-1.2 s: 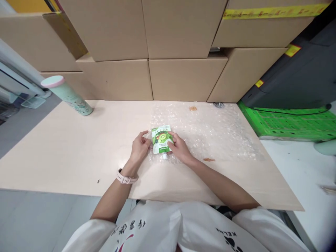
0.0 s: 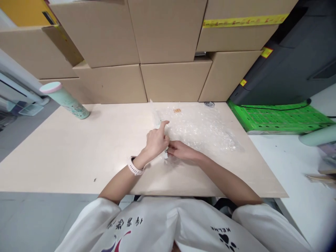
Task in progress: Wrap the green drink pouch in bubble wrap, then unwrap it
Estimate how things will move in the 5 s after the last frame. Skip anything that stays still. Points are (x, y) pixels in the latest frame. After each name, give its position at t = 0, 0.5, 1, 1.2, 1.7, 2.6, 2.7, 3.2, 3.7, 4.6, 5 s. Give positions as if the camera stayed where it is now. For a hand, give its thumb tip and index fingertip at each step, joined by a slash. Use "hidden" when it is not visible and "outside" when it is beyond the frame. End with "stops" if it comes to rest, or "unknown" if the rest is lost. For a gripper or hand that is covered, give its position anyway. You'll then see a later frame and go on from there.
green and white drink pouch: (165, 143) (171, 139) (173, 138) (173, 140) (173, 141) (173, 140) (173, 140) (173, 142) (181, 137) stops
clear bubble wrap sheet: (193, 130) (199, 130) (201, 131) (198, 132) (197, 132) (197, 132) (197, 132) (193, 133) (191, 132) (186, 131) (190, 130)
left hand: (163, 138)/(168, 122) (184, 144)/(189, 139) (184, 148)/(184, 140) (179, 143)/(177, 139) (175, 142)/(173, 138) (164, 138)/(161, 131) (162, 137)/(156, 129) (175, 140)/(169, 135) (185, 150)/(186, 139) (184, 155)/(188, 146) (181, 146)/(176, 135)
right hand: (168, 150)/(165, 153) (191, 139)/(187, 138) (187, 140)/(185, 142) (186, 141)/(184, 137) (185, 151)/(181, 140) (182, 145)/(187, 151) (183, 145)/(187, 151) (183, 147)/(185, 149) (180, 157)/(177, 153) (196, 143)/(193, 145) (189, 144)/(185, 145)

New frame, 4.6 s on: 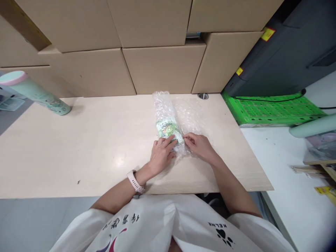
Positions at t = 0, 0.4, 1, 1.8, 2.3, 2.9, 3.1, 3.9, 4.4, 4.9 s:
green and white drink pouch: (169, 132) (169, 133) (186, 132) (183, 134) (168, 137) (167, 139) (170, 141) (170, 137) (166, 148) (173, 136)
clear bubble wrap sheet: (176, 126) (179, 126) (189, 126) (183, 129) (170, 135) (171, 138) (173, 137) (168, 126) (164, 143) (174, 143)
left hand: (173, 151)/(178, 142) (169, 144)/(165, 131) (180, 158)/(184, 143) (176, 144)/(174, 136) (170, 139)/(170, 139) (164, 139)/(170, 142) (166, 143)/(171, 141) (169, 140)/(162, 128) (146, 136)/(160, 123) (167, 150)/(167, 130)
right hand: (186, 139)/(183, 141) (178, 141)/(175, 142) (188, 144)/(190, 151) (191, 135)/(191, 137) (176, 143)/(179, 144) (189, 128)/(186, 129) (179, 143)/(172, 142) (172, 147)/(166, 143) (177, 162)/(168, 151) (177, 146)/(173, 139)

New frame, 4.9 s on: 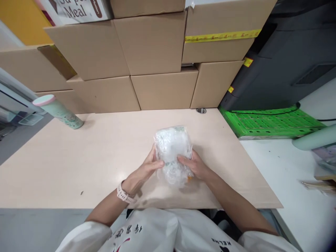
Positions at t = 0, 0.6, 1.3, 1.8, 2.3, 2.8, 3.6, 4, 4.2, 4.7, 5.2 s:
green and white drink pouch: (173, 147) (171, 149) (170, 147) (169, 150) (164, 152) (169, 154) (169, 159) (146, 170) (151, 163) (155, 154) (156, 158)
clear bubble wrap sheet: (173, 154) (171, 155) (170, 153) (170, 153) (167, 149) (175, 133) (188, 142) (187, 155) (190, 156) (196, 151) (185, 153)
left hand: (166, 160)/(167, 142) (171, 150)/(165, 139) (171, 155)/(170, 138) (163, 156)/(164, 148) (150, 144)/(154, 139) (142, 143)/(136, 135) (158, 148)/(157, 139) (144, 142)/(140, 135) (145, 144)/(140, 136) (152, 150)/(148, 152) (153, 148)/(150, 150)
right hand: (176, 156)/(173, 150) (177, 153)/(176, 139) (169, 156)/(169, 142) (183, 146)/(182, 143) (174, 137)/(166, 143) (213, 100)/(206, 101) (172, 153)/(171, 151) (147, 178)/(145, 158) (154, 168)/(154, 152) (157, 161)/(157, 148) (157, 158)/(152, 151)

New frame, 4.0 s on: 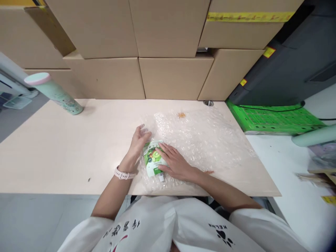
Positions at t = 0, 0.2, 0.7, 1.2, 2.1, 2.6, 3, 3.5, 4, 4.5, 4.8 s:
green and white drink pouch: (155, 159) (159, 153) (163, 144) (167, 148) (174, 147) (177, 142) (179, 141) (175, 141) (187, 139) (189, 143) (183, 146)
clear bubble wrap sheet: (197, 146) (199, 147) (206, 142) (197, 144) (193, 137) (192, 140) (190, 138) (186, 140) (190, 137) (191, 142) (185, 144)
left hand: (152, 131)/(146, 125) (153, 134)/(147, 126) (160, 140)/(156, 141) (165, 138)/(161, 139) (165, 141)/(166, 142) (172, 147)/(172, 134) (178, 161)/(185, 148) (168, 141)/(164, 134) (185, 161)/(190, 143) (188, 159)/(191, 144) (180, 142)/(175, 136)
right hand: (157, 167)/(153, 148) (162, 158)/(161, 142) (165, 151)/(164, 138) (168, 148)/(161, 140) (185, 143)/(182, 141) (174, 149)/(168, 144) (190, 143)/(186, 145) (183, 142)/(180, 138) (187, 148)/(184, 150) (195, 142)/(192, 139) (189, 145)/(187, 140)

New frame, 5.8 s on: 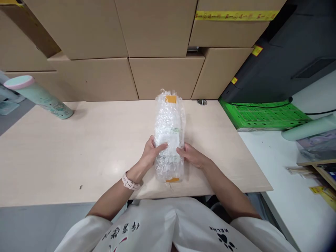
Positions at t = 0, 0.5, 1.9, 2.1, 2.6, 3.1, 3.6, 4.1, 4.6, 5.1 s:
green and white drink pouch: (170, 144) (173, 152) (168, 144) (169, 144) (170, 145) (167, 142) (164, 147) (165, 146) (165, 149) (149, 147)
clear bubble wrap sheet: (170, 138) (171, 145) (170, 152) (170, 152) (172, 152) (173, 148) (172, 146) (176, 140) (176, 142) (176, 149)
left hand: (169, 144)/(163, 137) (150, 138)/(159, 125) (167, 144)/(158, 126) (168, 147)/(169, 131) (167, 145)/(164, 131) (163, 141)/(162, 133) (161, 141)/(148, 124) (160, 143)/(162, 134) (159, 143)/(160, 135) (155, 141)/(145, 127)
right hand: (175, 148)/(167, 146) (180, 157)/(174, 154) (172, 148)/(171, 131) (171, 149)/(169, 133) (179, 140)/(180, 137) (182, 139)/(182, 133) (189, 135)/(183, 137) (184, 140)/(179, 140) (177, 149)/(172, 145) (155, 160)/(150, 144)

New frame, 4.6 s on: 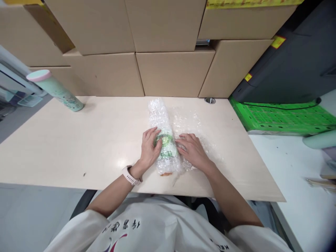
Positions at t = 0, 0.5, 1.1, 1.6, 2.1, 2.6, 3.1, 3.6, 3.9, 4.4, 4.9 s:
green and white drink pouch: (166, 146) (149, 142) (126, 146) (119, 143) (116, 142) (105, 144) (99, 146) (103, 147) (101, 147) (117, 144) (119, 150)
clear bubble wrap sheet: (177, 139) (176, 146) (152, 143) (148, 145) (148, 144) (137, 143) (145, 144) (142, 142) (141, 143) (146, 143) (149, 142)
left hand: (160, 139)/(161, 131) (155, 136)/(147, 122) (114, 143)/(116, 133) (108, 135)/(113, 126) (101, 129)/(102, 123) (98, 134)/(106, 124) (98, 137)/(103, 130) (91, 134)/(94, 136) (92, 151)/(94, 146) (115, 159)/(119, 144) (130, 164)/(132, 148)
right hand: (179, 147)/(174, 142) (154, 155)/(150, 139) (136, 140)/(134, 135) (118, 148)/(118, 139) (122, 143)/(117, 135) (110, 145)/(106, 135) (102, 149)/(108, 145) (108, 155)/(110, 151) (110, 154)/(108, 151) (120, 159)/(118, 163) (129, 150)/(129, 149)

